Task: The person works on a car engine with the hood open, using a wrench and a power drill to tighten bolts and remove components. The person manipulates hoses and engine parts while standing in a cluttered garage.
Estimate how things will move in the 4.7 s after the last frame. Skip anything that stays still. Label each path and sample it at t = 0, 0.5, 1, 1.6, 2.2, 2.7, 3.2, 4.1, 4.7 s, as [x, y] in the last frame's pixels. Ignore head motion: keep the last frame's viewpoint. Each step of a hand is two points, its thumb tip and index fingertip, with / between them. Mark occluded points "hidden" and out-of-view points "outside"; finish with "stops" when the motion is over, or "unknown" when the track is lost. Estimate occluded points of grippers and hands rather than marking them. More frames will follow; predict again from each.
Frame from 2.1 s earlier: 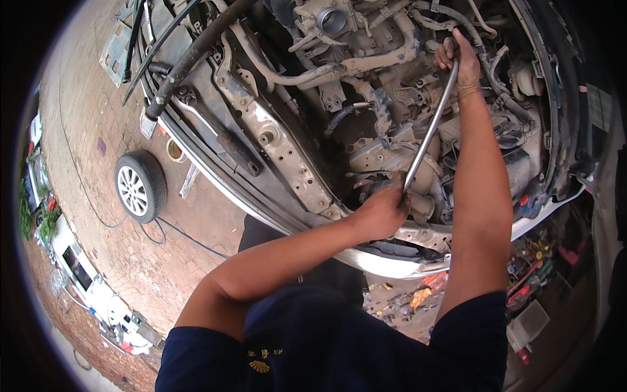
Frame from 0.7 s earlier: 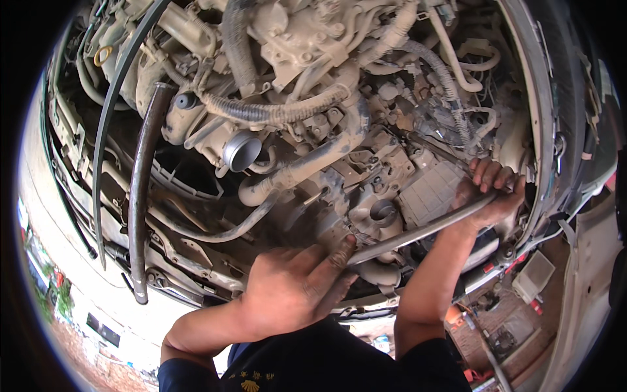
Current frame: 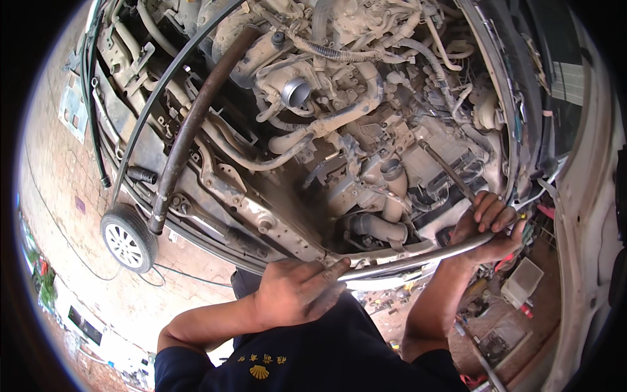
L-shaped steel socket wrench with extension: [431, 257] [381, 342] [336, 363] [362, 361] [351, 337] [348, 312] [314, 303] [312, 302] [299, 282]
left hand: [333, 288]/[344, 262] [297, 327]/[290, 322] [273, 342]/[267, 332] [304, 358]/[299, 348] [278, 345]/[279, 325] [254, 316]/[244, 305] [240, 307]/[225, 303] [296, 292]/[297, 277] [343, 303]/[341, 319]
right hand: [524, 224]/[496, 233] [471, 350]/[444, 341] [398, 387]/[381, 369] [424, 367]/[404, 354] [452, 322]/[427, 325] [453, 285]/[428, 291] [373, 270]/[360, 263] [400, 288]/[370, 290] [401, 293]/[373, 300]

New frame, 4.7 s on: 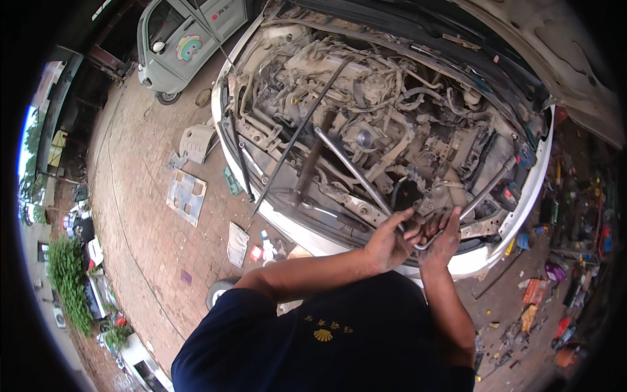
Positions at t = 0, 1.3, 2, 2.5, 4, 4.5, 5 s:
L-shaped steel socket wrench with extension: [380, 201] [301, 197] [280, 154] [281, 155] [286, 152] stops
left hand: [408, 203]/[413, 220] [334, 197]/[343, 173] [305, 152]/[310, 143] [303, 148]/[309, 140] [377, 228]/[383, 218] [406, 193]/[410, 187] [413, 202]/[422, 187]
right hand: [459, 209]/[444, 228] [449, 232]/[454, 247] [453, 274]/[455, 285] [450, 273]/[452, 284] [525, 177]/[526, 185] [531, 181]/[533, 188] [533, 181]/[534, 183]

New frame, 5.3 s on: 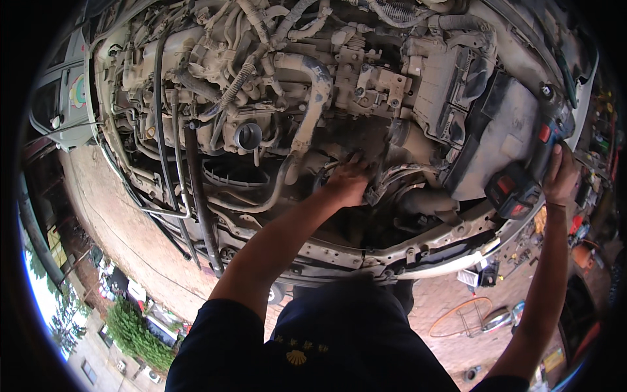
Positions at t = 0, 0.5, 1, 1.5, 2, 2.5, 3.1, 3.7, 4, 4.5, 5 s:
short black hose with metal end: [326, 174] [317, 176] [326, 168] [335, 160] stops
left hand: [368, 194]/[377, 168] [367, 193]/[373, 171] [364, 169]/[376, 148] [363, 159]/[362, 158] [366, 136]/[364, 136] [370, 134]/[367, 134] [367, 135]/[364, 134] [364, 137]/[361, 137] stops
right hand: [559, 147]/[556, 139] [559, 148]/[555, 139] [557, 145]/[556, 136] [560, 157]/[559, 148] [568, 162]/[566, 150] [569, 166]/[569, 155] [565, 164]/[566, 152] [563, 158]/[560, 147] [563, 157]/[560, 146] [562, 157]/[559, 149] [562, 156]/[559, 144]

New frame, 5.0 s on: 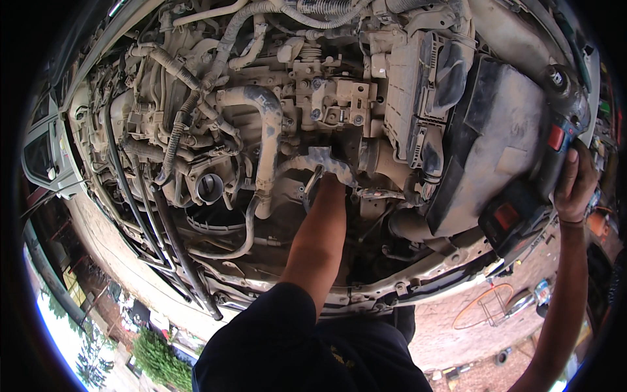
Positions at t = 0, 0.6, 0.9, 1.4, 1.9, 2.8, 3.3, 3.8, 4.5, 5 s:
left hand: [350, 151]/[344, 150] [345, 167]/[339, 164] [337, 184]/[336, 182] unknown
right hand: [574, 152]/[569, 135] [566, 144]/[564, 133] [560, 135]/[559, 129] [552, 116]/[551, 116] [552, 109]/[549, 107] [548, 96]/[547, 101] [557, 114]/[556, 118] [554, 120]/[556, 128] [557, 134]/[560, 144] [564, 143]/[567, 156]

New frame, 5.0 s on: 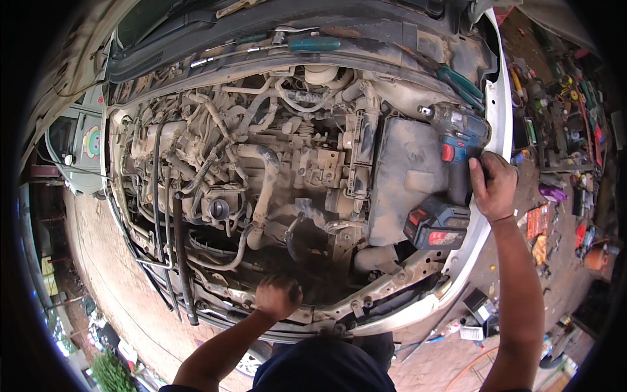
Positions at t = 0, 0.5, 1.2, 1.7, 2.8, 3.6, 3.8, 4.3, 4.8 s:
green-handled ratchet wrench: [455, 80] [455, 80] [455, 80] [455, 80] [448, 75] [415, 187] [393, 329] [405, 358] [414, 346]
left hand: [298, 289]/[293, 287] [288, 290]/[286, 285] [291, 284]/[286, 278] [295, 284]/[289, 278] [300, 282]/[290, 279] [302, 287]/[298, 277] [307, 283]/[297, 277] [214, 293]/[224, 285] [232, 312]/[236, 310]
right hand: [473, 159]/[485, 170] [476, 153]/[486, 170] [472, 146]/[474, 149] [472, 141]/[477, 141] [461, 91]/[462, 68] [415, 210]/[416, 173] [399, 332]/[403, 313] [398, 368]/[407, 360] [405, 349]/[421, 346]

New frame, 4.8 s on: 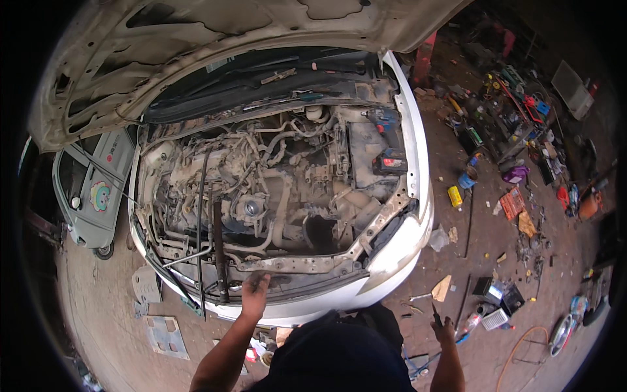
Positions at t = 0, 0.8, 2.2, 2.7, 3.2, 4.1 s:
green-handled ratchet wrench: [437, 317] [331, 112] [427, 316] [430, 284] [327, 121] hidden
left hand: [265, 277]/[268, 279] [260, 288]/[262, 289] [284, 265]/[286, 263] [274, 282]/[274, 279] [274, 289]/[273, 288] [279, 272]/[279, 269]
right hand: [431, 325]/[445, 320] [328, 117]/[331, 107] [430, 314]/[427, 320] [434, 276]/[440, 280] [327, 125]/[328, 119] [290, 104]/[292, 100]

